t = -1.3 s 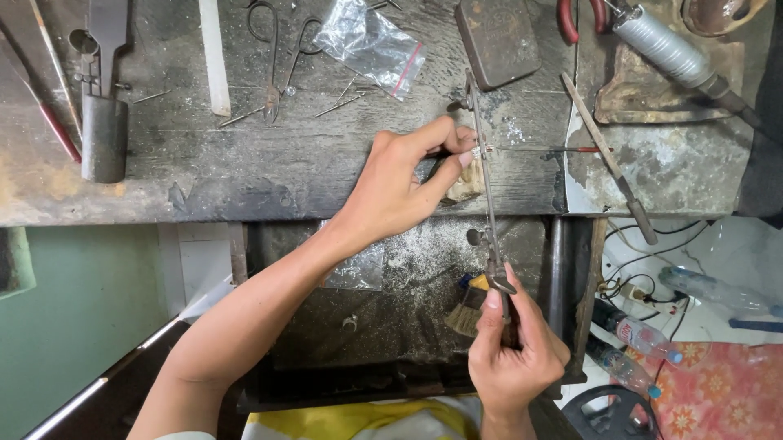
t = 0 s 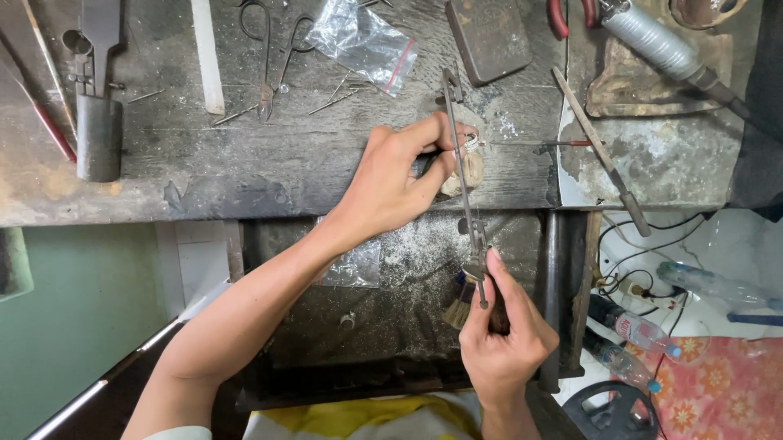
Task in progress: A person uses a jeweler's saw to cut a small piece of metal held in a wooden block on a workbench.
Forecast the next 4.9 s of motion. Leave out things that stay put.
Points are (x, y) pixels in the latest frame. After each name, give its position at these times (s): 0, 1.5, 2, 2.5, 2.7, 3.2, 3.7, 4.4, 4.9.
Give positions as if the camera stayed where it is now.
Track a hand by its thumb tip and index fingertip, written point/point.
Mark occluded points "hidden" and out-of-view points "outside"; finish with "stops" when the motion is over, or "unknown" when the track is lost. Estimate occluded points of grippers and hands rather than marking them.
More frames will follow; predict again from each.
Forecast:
jeweler's saw: (467, 202) (485, 196) (484, 202) (479, 203) (469, 203) (465, 201) (465, 202) (471, 204) (485, 212)
left hand: (439, 159)/(448, 164) (453, 151)/(443, 164) (456, 152)/(448, 156) (448, 155)/(457, 152) (447, 156)/(450, 156) (440, 158)/(452, 156) (441, 157)/(447, 157) (443, 155)/(456, 157) (452, 151)/(452, 159)
right hand: (486, 279)/(493, 260) (489, 283)/(491, 273) (491, 289)/(505, 266) (485, 287)/(501, 266) (487, 284)/(500, 266) (485, 280)/(497, 263) (483, 281)/(493, 263) (482, 282)/(494, 264) (492, 291)/(505, 270)

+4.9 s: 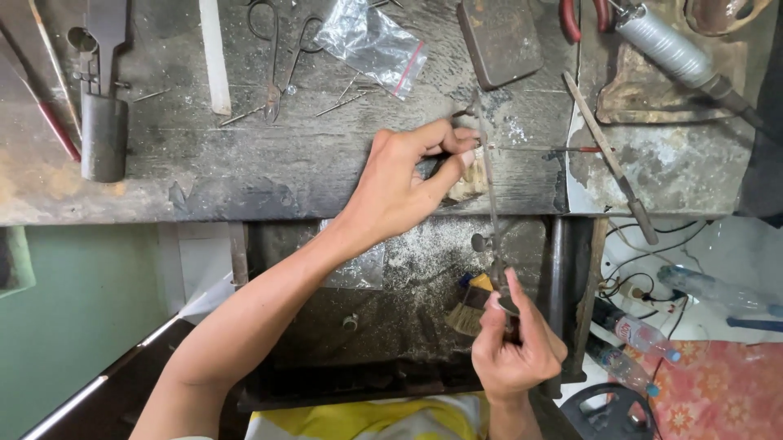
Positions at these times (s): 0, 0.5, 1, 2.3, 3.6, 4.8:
jeweler's saw: (493, 218) (488, 195) (515, 187) (490, 203) (595, 233) (432, 312)
left hand: (462, 156)/(462, 164) (458, 154)/(468, 157) (462, 154)/(466, 161) (465, 154)/(461, 168) (466, 159)/(464, 161) (474, 164)/(474, 127)
right hand: (499, 297)/(513, 276) (492, 274)/(508, 256) (499, 273)/(505, 253) (491, 280)/(506, 261) (543, 316)/(549, 289) (478, 338)/(485, 303)

